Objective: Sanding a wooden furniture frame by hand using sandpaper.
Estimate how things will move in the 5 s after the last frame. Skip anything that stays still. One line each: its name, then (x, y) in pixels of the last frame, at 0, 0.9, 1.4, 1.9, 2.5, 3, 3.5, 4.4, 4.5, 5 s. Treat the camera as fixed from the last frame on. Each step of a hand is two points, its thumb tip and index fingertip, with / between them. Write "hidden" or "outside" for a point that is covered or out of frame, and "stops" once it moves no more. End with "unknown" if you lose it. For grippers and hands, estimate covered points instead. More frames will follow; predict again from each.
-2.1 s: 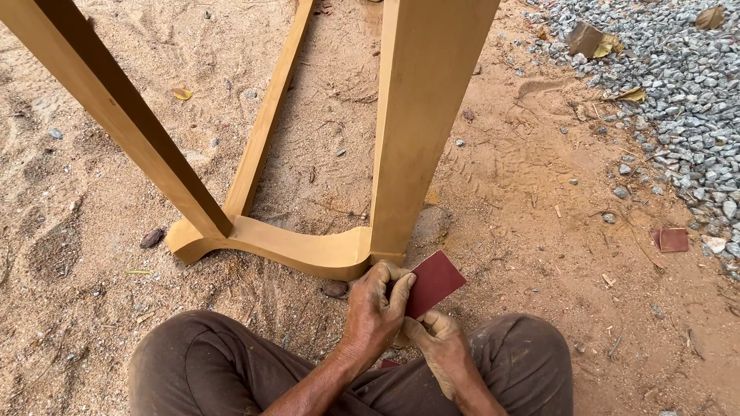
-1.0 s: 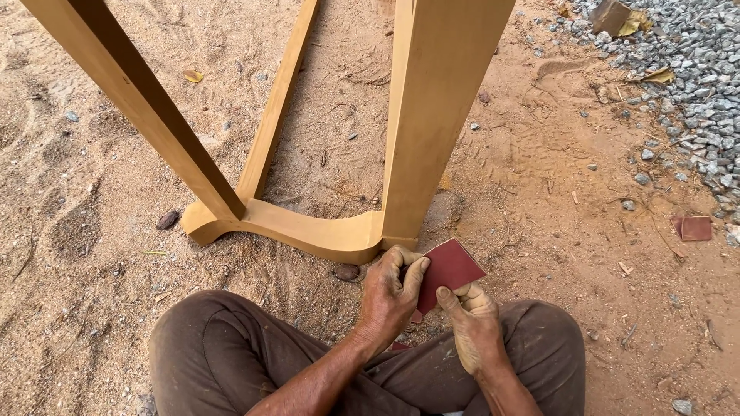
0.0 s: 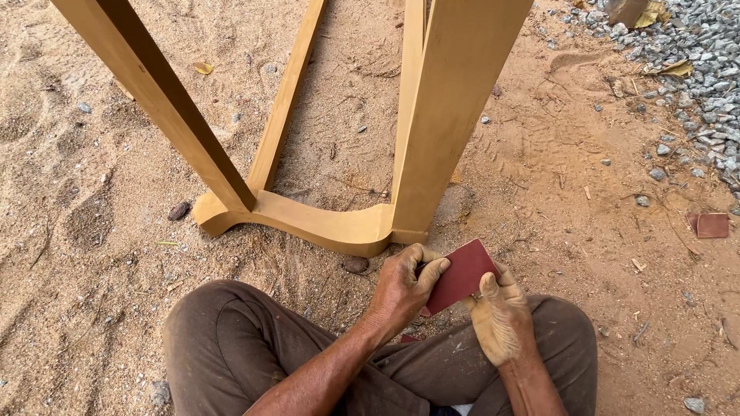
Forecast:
dark red sandpaper piece: (459, 275) (456, 302) (438, 319) (433, 323) (436, 324) (443, 319) (434, 320) (441, 319) (443, 320) (437, 315)
left hand: (443, 263)/(440, 266) (445, 270)/(447, 264) (446, 296)/(450, 282) (455, 289)/(449, 292) (455, 281)/(449, 284) (455, 271)/(457, 274) (451, 287)/(455, 283) (455, 283)/(455, 282) (454, 280)/(457, 279) (452, 281)/(454, 274)
right hand: (487, 276)/(479, 258) (540, 286)/(502, 258) (471, 286)/(464, 273) (467, 286)/(462, 282) (473, 288)/(473, 265) (478, 282)/(485, 260) (472, 293)/(472, 267) (475, 291)/(481, 266) (476, 290)/(484, 269) (473, 294)/(475, 269)

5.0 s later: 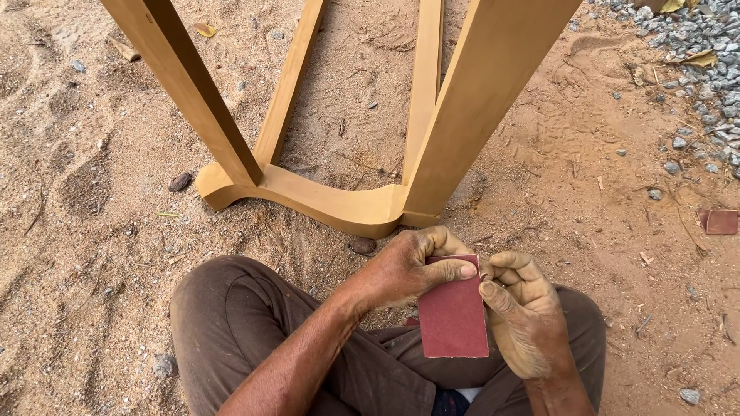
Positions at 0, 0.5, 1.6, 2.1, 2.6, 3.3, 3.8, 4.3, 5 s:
dark red sandpaper piece: (451, 306) (464, 275) (460, 271) (453, 270) (452, 274) (433, 250) (470, 291) (476, 300) (496, 264)
left hand: (471, 272)/(470, 265) (474, 255)/(462, 243) (480, 243)/(467, 237) (472, 240)/(465, 233) (471, 243)/(463, 235) (442, 215)/(435, 211) (464, 260)/(464, 276) (492, 293)/(487, 280) (472, 257)/(476, 262)
right hand: (489, 287)/(493, 260) (507, 271)/(515, 251) (503, 266)/(511, 241) (500, 267)/(505, 244) (497, 267)/(505, 251) (536, 280)/(538, 267) (521, 268)/(526, 236) (502, 267)/(497, 266) (508, 259)/(501, 229)

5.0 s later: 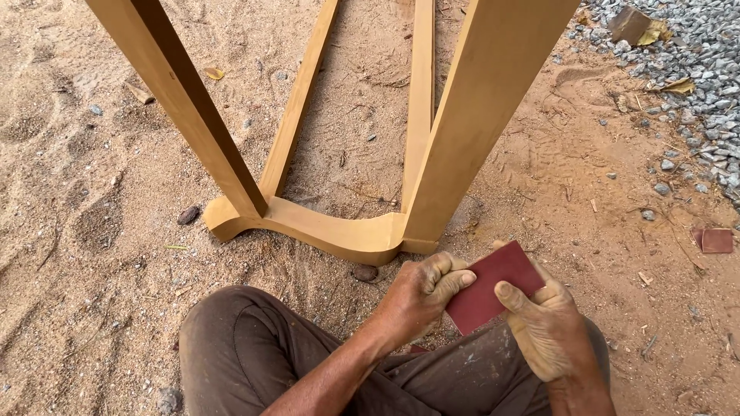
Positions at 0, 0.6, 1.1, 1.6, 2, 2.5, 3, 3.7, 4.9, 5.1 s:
dark red sandpaper piece: (491, 287) (491, 279) (478, 284) (454, 291) (477, 280) (475, 286) (475, 288) (459, 288) stops
left hand: (468, 281)/(473, 285) (453, 272)/(455, 258) (444, 269)/(443, 271) (443, 261)/(443, 263) (456, 279)/(452, 252) (453, 288)/(454, 257) (455, 280)/(453, 255) (444, 275)/(447, 252) (437, 274)/(439, 251) (438, 274)/(441, 250)
right hand: (502, 281)/(495, 253) (497, 283)/(493, 284) (484, 288)/(494, 322) (465, 292)/(465, 271) (491, 288)/(505, 262) (461, 297)/(466, 282) (460, 299)/(460, 285) (484, 283)/(482, 263) (470, 280)/(470, 271) (470, 279)/(469, 272)

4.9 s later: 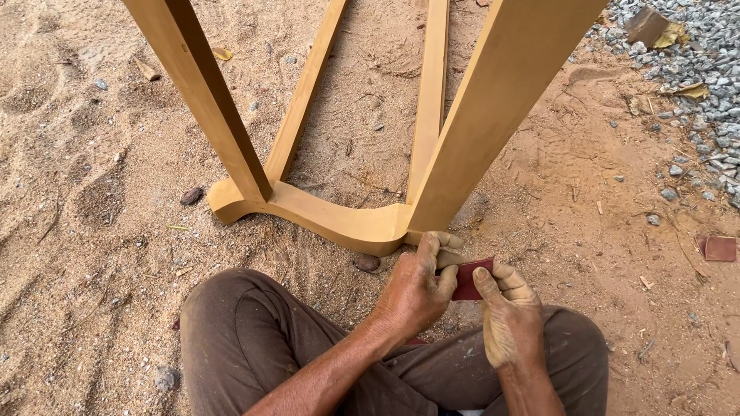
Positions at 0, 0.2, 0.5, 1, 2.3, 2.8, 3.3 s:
dark red sandpaper piece: (469, 280) (470, 279) (458, 288) (449, 288) (446, 287) (440, 276) hidden
left hand: (451, 267)/(454, 244) (452, 267)/(456, 243) (473, 274)/(467, 243) (456, 256)/(451, 259) (438, 267)/(438, 268) (427, 268)/(427, 258) (447, 284)/(438, 285)
right hand: (482, 275)/(482, 266) (482, 274)/(480, 267) (471, 277)/(466, 270) (466, 279)/(452, 269) (468, 286)/(462, 275) (458, 291)/(478, 259) (441, 291)/(440, 265)

